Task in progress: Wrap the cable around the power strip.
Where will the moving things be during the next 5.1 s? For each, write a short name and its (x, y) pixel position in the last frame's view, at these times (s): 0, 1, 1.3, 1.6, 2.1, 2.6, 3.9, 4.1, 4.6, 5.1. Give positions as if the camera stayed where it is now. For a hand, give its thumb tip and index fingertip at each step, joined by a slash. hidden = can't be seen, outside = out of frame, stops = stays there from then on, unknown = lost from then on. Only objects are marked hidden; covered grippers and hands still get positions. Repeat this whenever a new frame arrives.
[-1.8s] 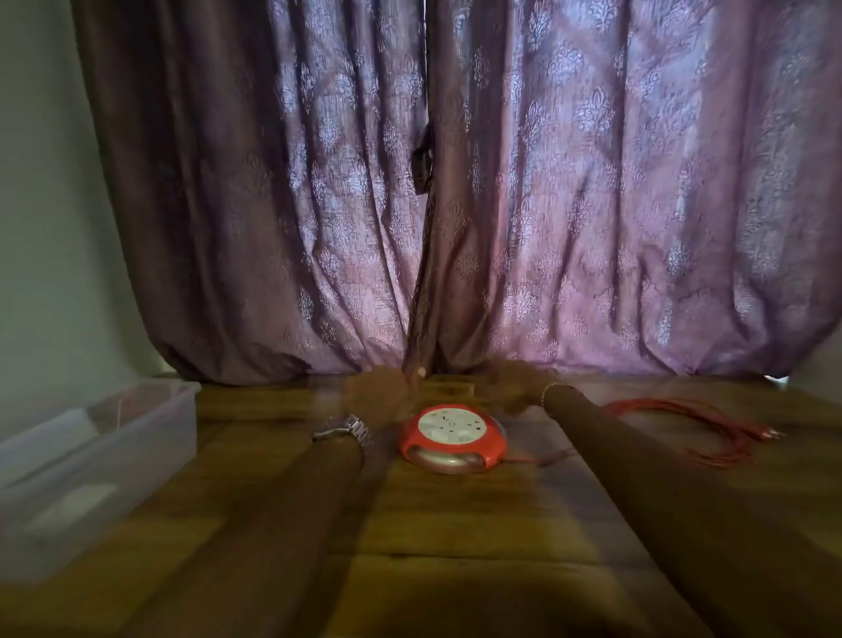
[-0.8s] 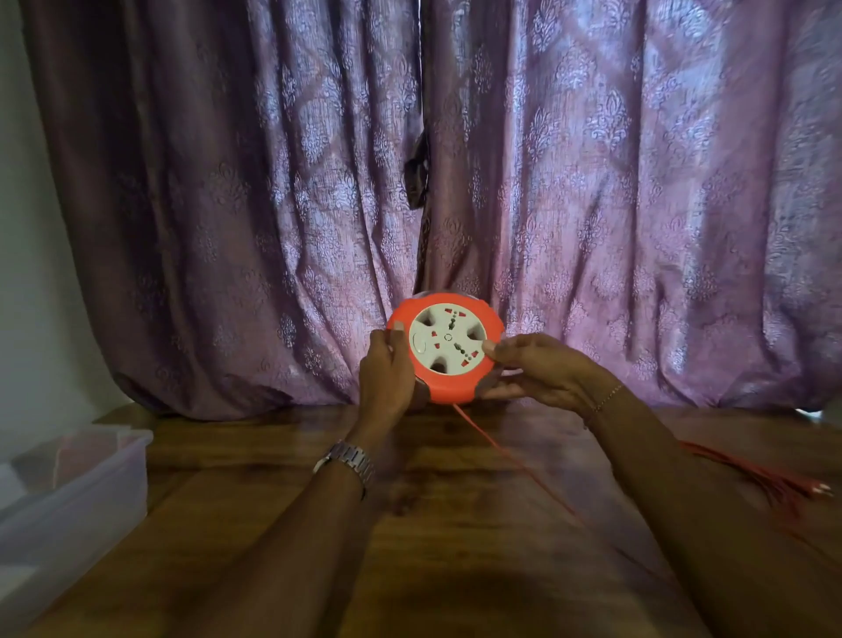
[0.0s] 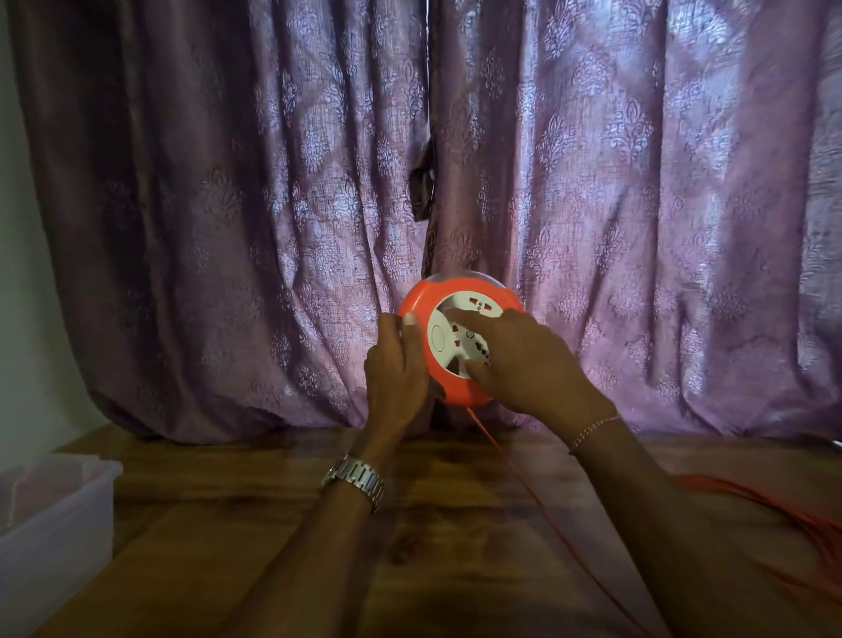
round orange and white power strip reel: (460, 337) (464, 323) (467, 327) (460, 321) (466, 325) (463, 323) (465, 324) (464, 321) (467, 322) (459, 320)
left hand: (410, 314)/(413, 336) (404, 294)/(412, 318) (409, 296)/(415, 322) (403, 295)/(410, 322) (409, 297)/(418, 325) (403, 296)/(411, 322) (408, 294)/(415, 319) (407, 293)/(414, 320) (408, 295)/(415, 320) (399, 294)/(408, 318)
right hand: (459, 360)/(446, 303) (470, 345)/(438, 302) (447, 342)/(461, 283) (469, 317)/(467, 288) (485, 348)/(436, 328) (477, 314)/(478, 292) (460, 322)/(476, 293) (497, 336)/(449, 323) (453, 346)/(455, 284) (500, 333)/(453, 315)

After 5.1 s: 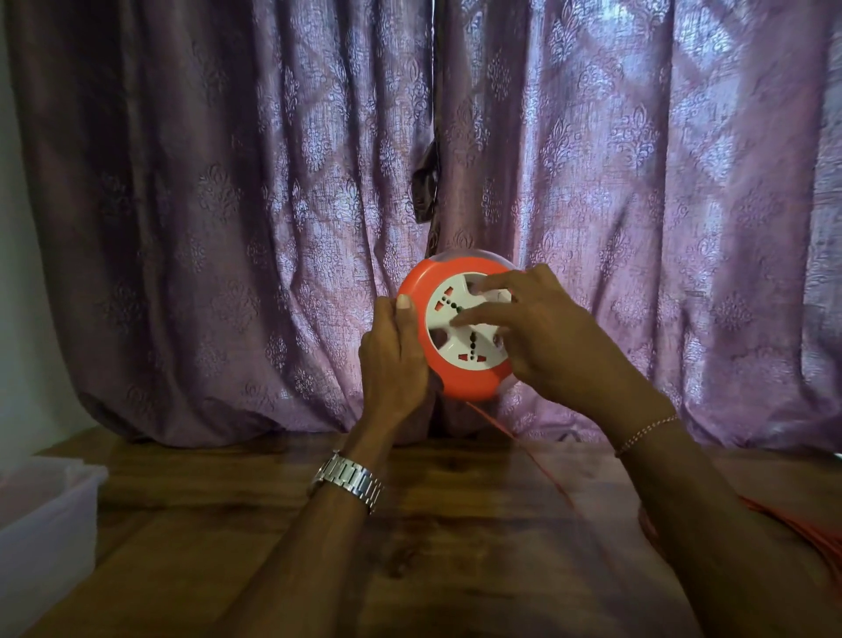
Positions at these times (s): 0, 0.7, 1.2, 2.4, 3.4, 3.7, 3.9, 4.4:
right hand: (506, 338)/(458, 318) (450, 340)/(471, 281) (497, 369)/(450, 354) (490, 355)/(444, 345) (513, 346)/(462, 351) (500, 348)/(452, 347) (490, 346)/(445, 313) (476, 323)/(486, 292)

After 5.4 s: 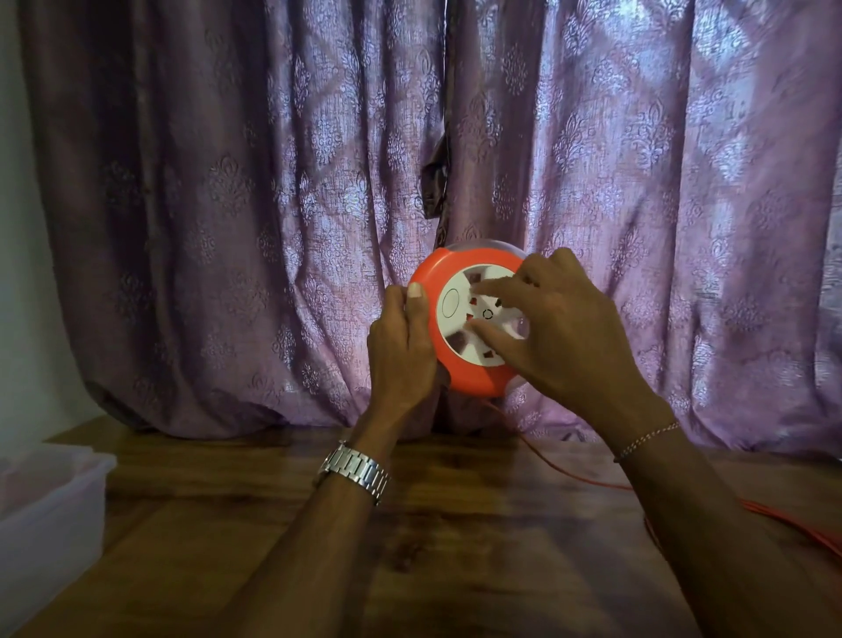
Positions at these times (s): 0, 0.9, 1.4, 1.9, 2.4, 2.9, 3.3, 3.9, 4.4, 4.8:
right hand: (480, 321)/(480, 289) (463, 338)/(480, 272) (512, 362)/(464, 342) (479, 346)/(461, 288) (511, 345)/(468, 324) (493, 347)/(457, 299) (473, 332)/(482, 283) (503, 354)/(456, 330) (473, 338)/(468, 285) (514, 377)/(476, 365)

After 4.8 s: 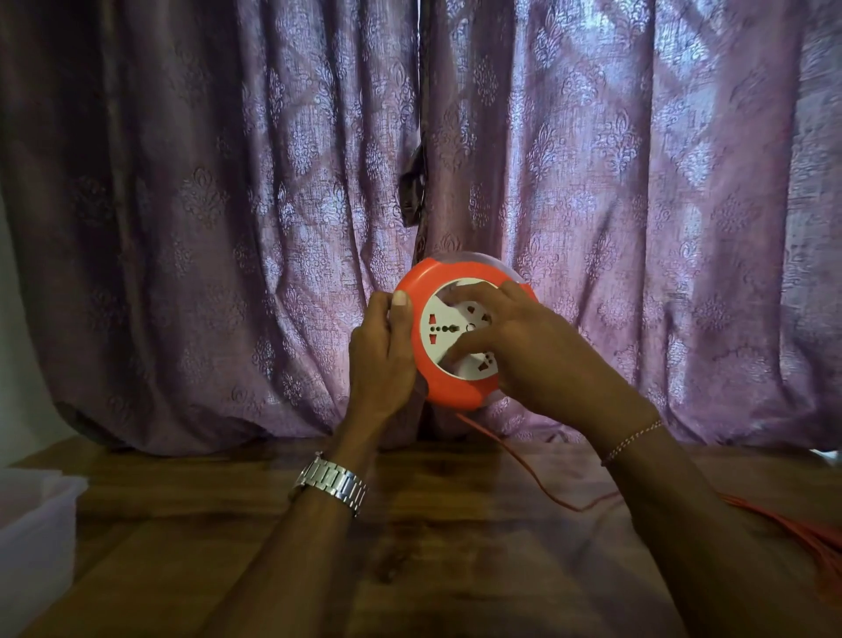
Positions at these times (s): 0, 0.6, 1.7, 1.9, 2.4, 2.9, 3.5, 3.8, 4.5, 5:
orange power cable: (760, 513) (760, 513) (760, 513) (760, 513) (760, 513) (605, 526) (588, 525) (548, 510) (545, 494) (543, 535)
right hand: (492, 383)/(454, 372) (441, 352)/(457, 288) (440, 353)/(466, 297) (448, 340)/(472, 297) (476, 364)/(435, 344) (461, 338)/(461, 305) (467, 364)/(439, 308) (444, 348)/(464, 291) (475, 354)/(432, 318) (456, 335)/(458, 297)

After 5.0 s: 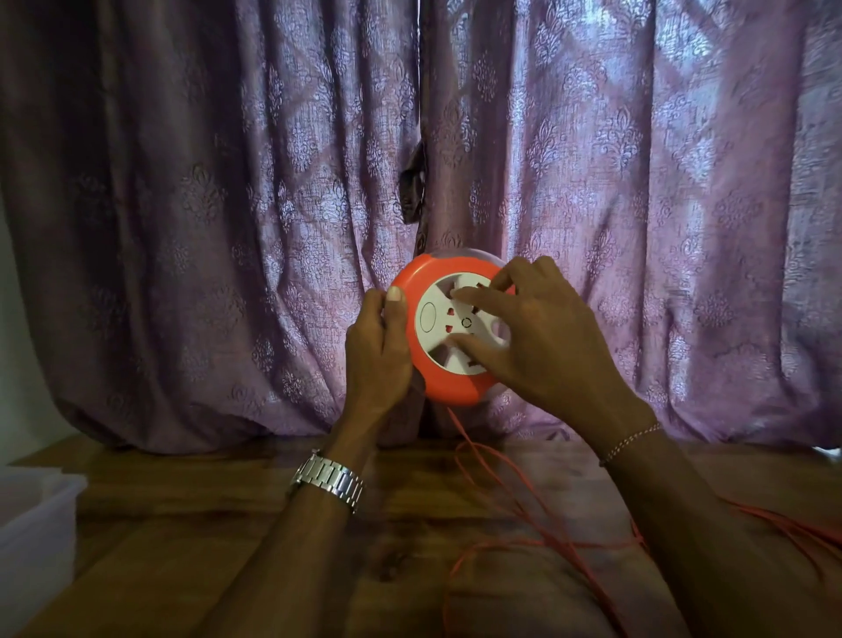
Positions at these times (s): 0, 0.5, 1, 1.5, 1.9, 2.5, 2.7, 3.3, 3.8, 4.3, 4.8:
round orange and white power strip reel: (458, 325) (455, 326) (466, 333) (455, 325) (460, 330) (465, 335) (465, 330) (457, 322) (446, 313) (442, 310) (440, 309)
orange power cable: (546, 533) (541, 541) (532, 542) (522, 541) (520, 546) (500, 536) (460, 524) (460, 524) (494, 475) (471, 460) (448, 509)
left hand: (393, 286)/(400, 321) (390, 285)/(396, 319) (403, 290)/(406, 323) (394, 286)/(398, 321) (400, 289)/(404, 322) (403, 289)/(406, 323) (400, 287)/(404, 323) (388, 286)/(394, 317) (375, 281)/(384, 314) (368, 279)/(383, 312) (367, 279)/(381, 311)
right hand: (457, 332)/(459, 294) (483, 374)/(434, 349) (453, 361)/(451, 294) (477, 344)/(450, 343) (480, 366)/(436, 336) (449, 357)/(449, 292) (436, 340)/(463, 277) (436, 424)/(413, 439) (509, 382)/(503, 385) (497, 428)/(480, 423) (499, 464)/(487, 462)

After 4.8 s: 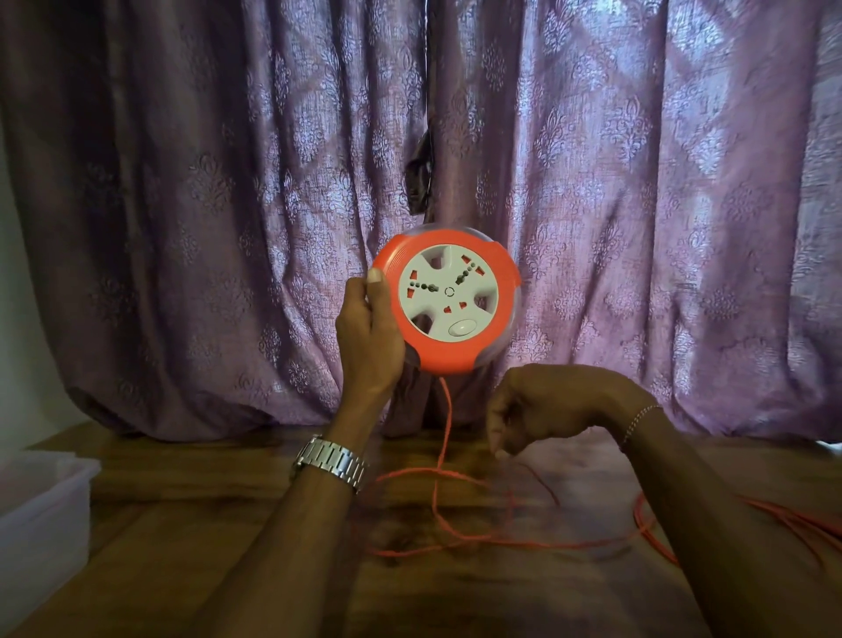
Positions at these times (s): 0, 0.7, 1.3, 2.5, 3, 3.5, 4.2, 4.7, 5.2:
round orange and white power strip reel: (446, 299) (446, 299) (468, 320) (464, 320) (467, 323) (461, 319) (468, 324) stops
orange power cable: (454, 493) (465, 510) (465, 510) (465, 510) (497, 504) (499, 507) (499, 507) (499, 507) (481, 500)
left hand: (374, 268)/(387, 301) (376, 267)/(389, 299) (406, 276)/(412, 311) (402, 278)/(407, 309) (405, 281)/(408, 315) (398, 278)/(405, 311) (408, 282)/(411, 313) stops
right hand: (504, 453)/(492, 450) (462, 370)/(465, 364) (504, 373)/(441, 337) (486, 353)/(439, 341) (442, 342)/(462, 276) (493, 366)/(440, 351) (447, 341)/(466, 283) (483, 344)/(443, 343) (449, 342)/(466, 281)

